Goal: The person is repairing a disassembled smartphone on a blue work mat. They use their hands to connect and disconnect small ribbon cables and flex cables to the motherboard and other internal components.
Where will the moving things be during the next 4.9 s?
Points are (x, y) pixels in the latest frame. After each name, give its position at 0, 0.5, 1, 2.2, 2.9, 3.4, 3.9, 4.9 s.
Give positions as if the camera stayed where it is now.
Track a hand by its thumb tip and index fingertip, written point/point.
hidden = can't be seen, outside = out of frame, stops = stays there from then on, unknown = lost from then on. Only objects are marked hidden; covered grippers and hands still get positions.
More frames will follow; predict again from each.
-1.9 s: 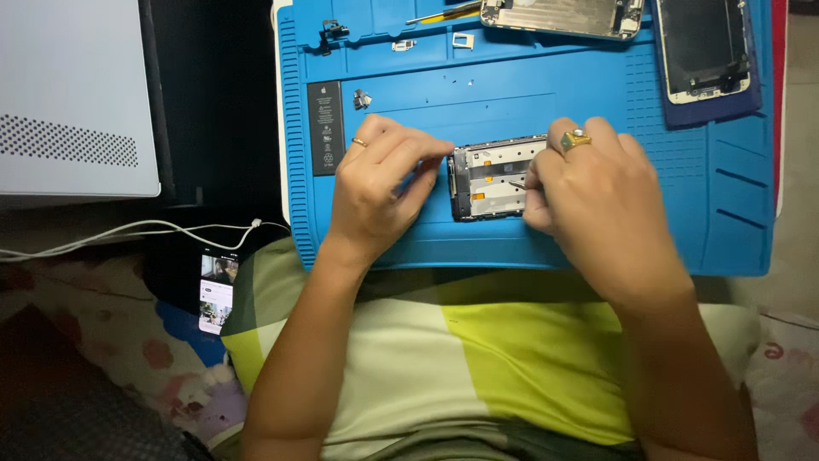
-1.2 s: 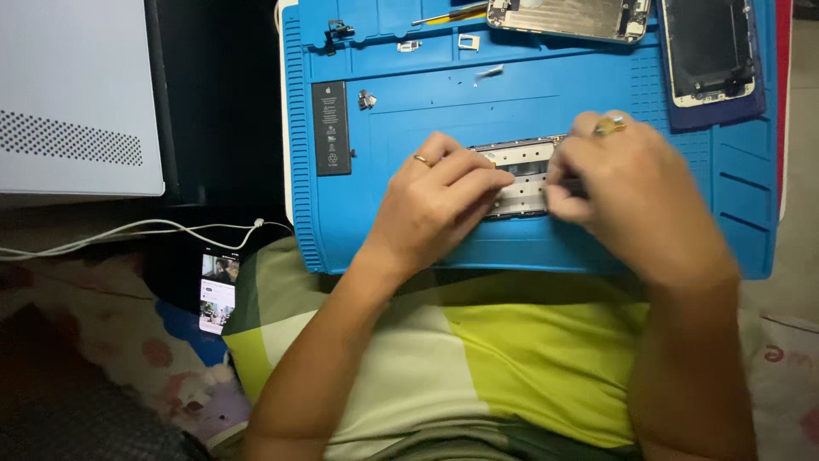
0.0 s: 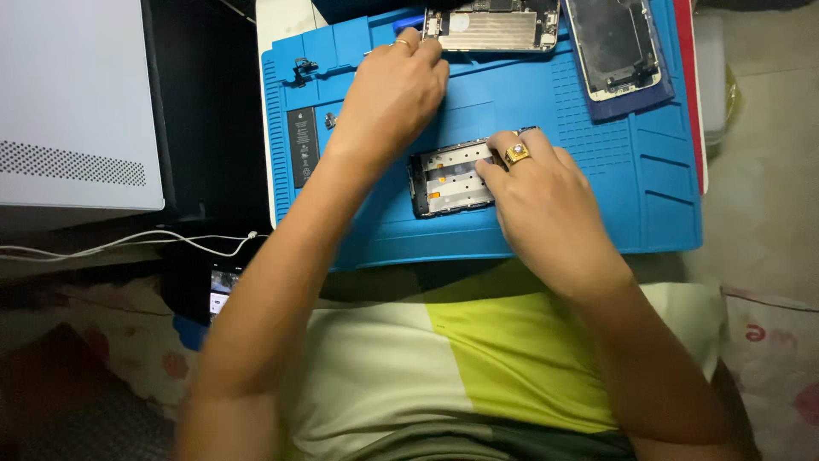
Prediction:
opened smartphone chassis: (477, 173) (475, 171) (462, 173) stops
left hand: (431, 75)/(427, 83) (381, 97)/(393, 84) (383, 155)/(387, 154) (410, 164)/(412, 158) (408, 161)/(413, 158) (409, 165)/(417, 158) (416, 161)/(413, 158) (406, 140)/(402, 136)
right hand: (500, 182)/(490, 175) (510, 193)/(470, 164) (455, 218)/(452, 170) (435, 220)/(439, 163) stops

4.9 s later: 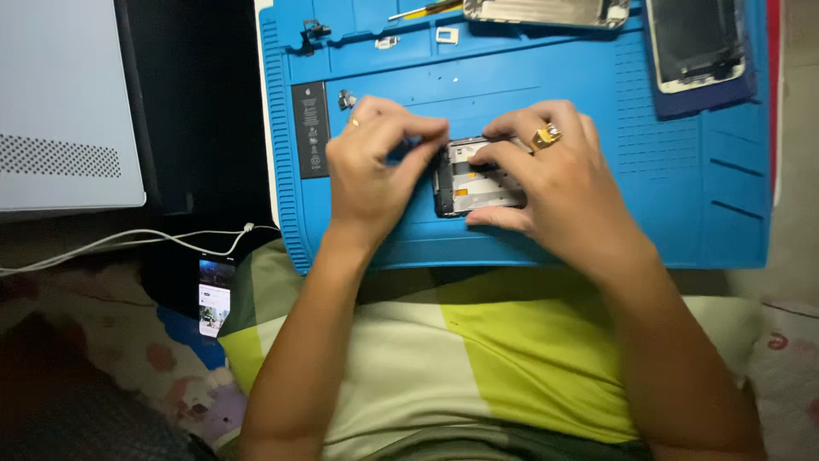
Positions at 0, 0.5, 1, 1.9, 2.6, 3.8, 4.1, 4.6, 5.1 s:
small metal screwdriver bit: hidden hidden (437, 148) (448, 155) hidden (407, 214) stops
left hand: (444, 132)/(441, 128) (470, 93)/(470, 87) (436, 144)/(429, 134) (446, 149)/(439, 140) (435, 176)/(439, 175) (448, 181)/(454, 182) (456, 188)/(457, 181) (445, 181)/(457, 180) (456, 187)/(459, 180)
right hand: (469, 224)/(481, 158) (468, 223)/(488, 156) (441, 164)/(450, 146) (456, 152)/(458, 158) (482, 154)/(473, 139) stops

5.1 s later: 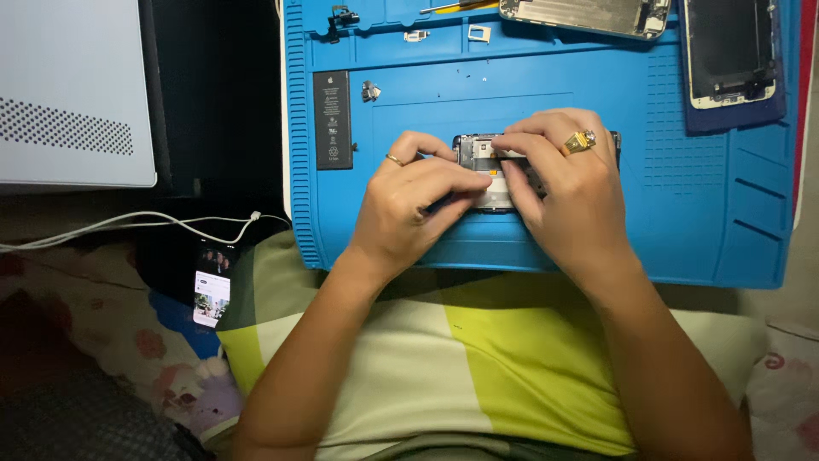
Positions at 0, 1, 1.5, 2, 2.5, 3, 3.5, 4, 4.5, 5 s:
small metal screwdriver bit: (425, 210) (395, 195) (425, 144) (456, 90) (482, 160) (483, 163) (484, 164) hidden hidden hidden
left hand: (479, 189)/(484, 182) (456, 163)/(461, 152) (450, 58)/(448, 57) (446, 87)/(448, 88) (474, 159)/(471, 153) (478, 163)/(475, 157) (478, 165)/(477, 159) (451, 187)/(444, 190) (454, 195)/(444, 197) (453, 189)/(446, 190)
right hand: (510, 151)/(499, 144) (507, 159)/(496, 143) (508, 160)/(501, 145) (511, 153)/(509, 139) (491, 163)/(494, 152) (494, 165)/(498, 167) (495, 161)/(498, 165) (461, 209)/(480, 154) (460, 206)/(480, 157) (457, 208)/(471, 163)

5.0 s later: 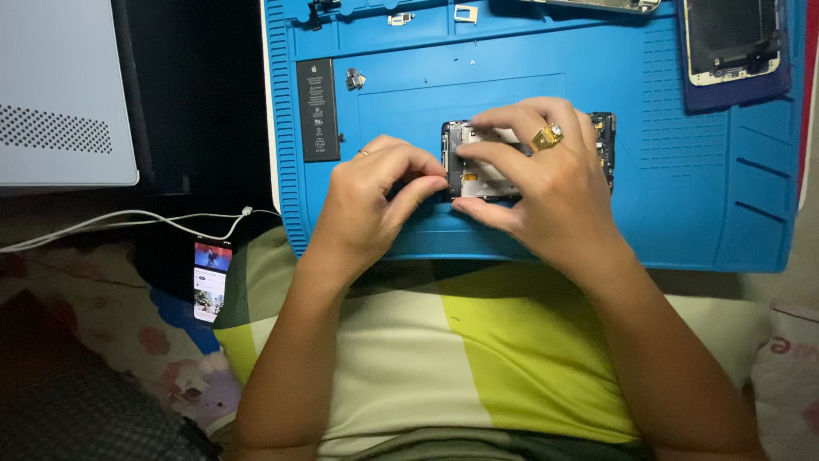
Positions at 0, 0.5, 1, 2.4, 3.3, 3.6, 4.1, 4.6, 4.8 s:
small metal screwdriver bit: hidden (455, 186) (456, 184) hidden (397, 214) stops
left hand: (444, 179)/(437, 179) (447, 178)/(444, 182) (448, 178)/(443, 182) (464, 190)/(458, 186) (443, 176)/(445, 184) (444, 179)/(442, 183) (446, 183)/(454, 192) (463, 195)/(458, 187) (458, 186)/(461, 188)
right hand: (449, 198)/(462, 150) (454, 179)/(467, 181) (452, 179)/(471, 184) (455, 191)/(456, 153) (443, 196)/(462, 154) (442, 195)/(461, 154) (446, 184)/(461, 151) stops

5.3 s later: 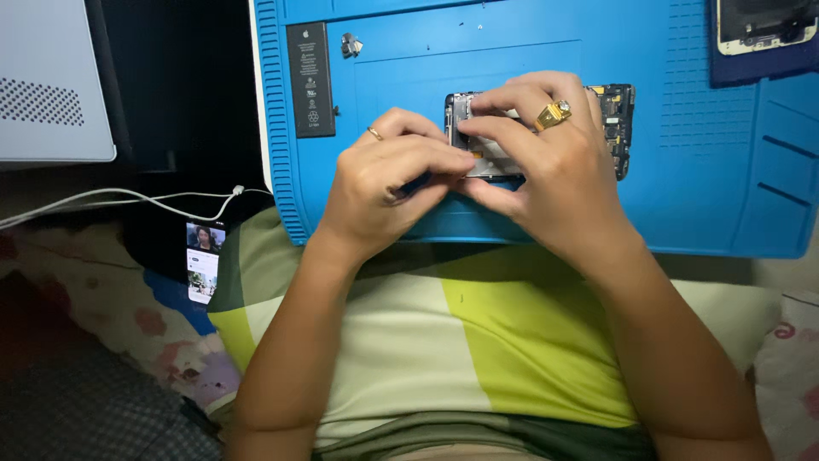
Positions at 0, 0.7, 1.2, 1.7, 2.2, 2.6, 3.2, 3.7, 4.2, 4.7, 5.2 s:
opened smartphone chassis: (537, 133) (541, 135) (546, 137) (556, 139) (544, 135) (537, 134) (539, 134) (539, 137) (536, 135) (538, 134) (524, 137)
small metal screwdriver bit: (399, 192) (366, 180) (410, 119) (458, 53) (472, 139) (473, 137) (475, 137) hidden hidden hidden (400, 185)
left hand: (459, 166)/(467, 163) (450, 152)/(450, 137) (468, 5)/(463, 4) (451, 44)/(446, 46) (468, 132)/(455, 124) (472, 132)/(461, 128) (469, 128)/(464, 131) (438, 144)/(443, 137) (438, 148)/(447, 134) (446, 151)/(451, 155) (452, 151)/(455, 146)
right hand: (447, 164)/(468, 125) (450, 179)/(467, 124) (459, 189)/(471, 128) (485, 140)/(499, 100) (470, 143)/(482, 127) (476, 135)/(484, 136) (477, 137)/(487, 138) (457, 175)/(472, 120) (468, 144)/(504, 95) (475, 147)/(502, 65) (478, 134)/(502, 74)

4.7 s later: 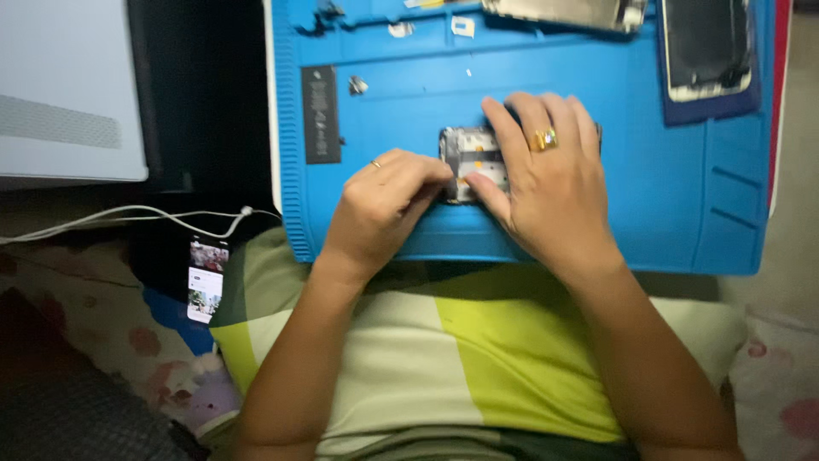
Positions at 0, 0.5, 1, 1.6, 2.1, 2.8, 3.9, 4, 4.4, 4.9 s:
left hand: (440, 178)/(444, 181) (446, 178)/(448, 173) (454, 179)/(446, 177) (453, 182)/(445, 177) (457, 180)/(446, 175) (454, 177)/(448, 173) (462, 176)/(447, 177) (462, 177)/(448, 176) (451, 176)/(454, 171) (449, 174)/(455, 176)
right hand: (466, 175)/(488, 107) (468, 164)/(487, 114) (469, 178)/(486, 116) (466, 167)/(493, 105) (471, 163)/(494, 110) (472, 164)/(492, 113) (459, 210)/(480, 128) (459, 211)/(480, 129) (463, 211)/(482, 122) (462, 208)/(486, 127)

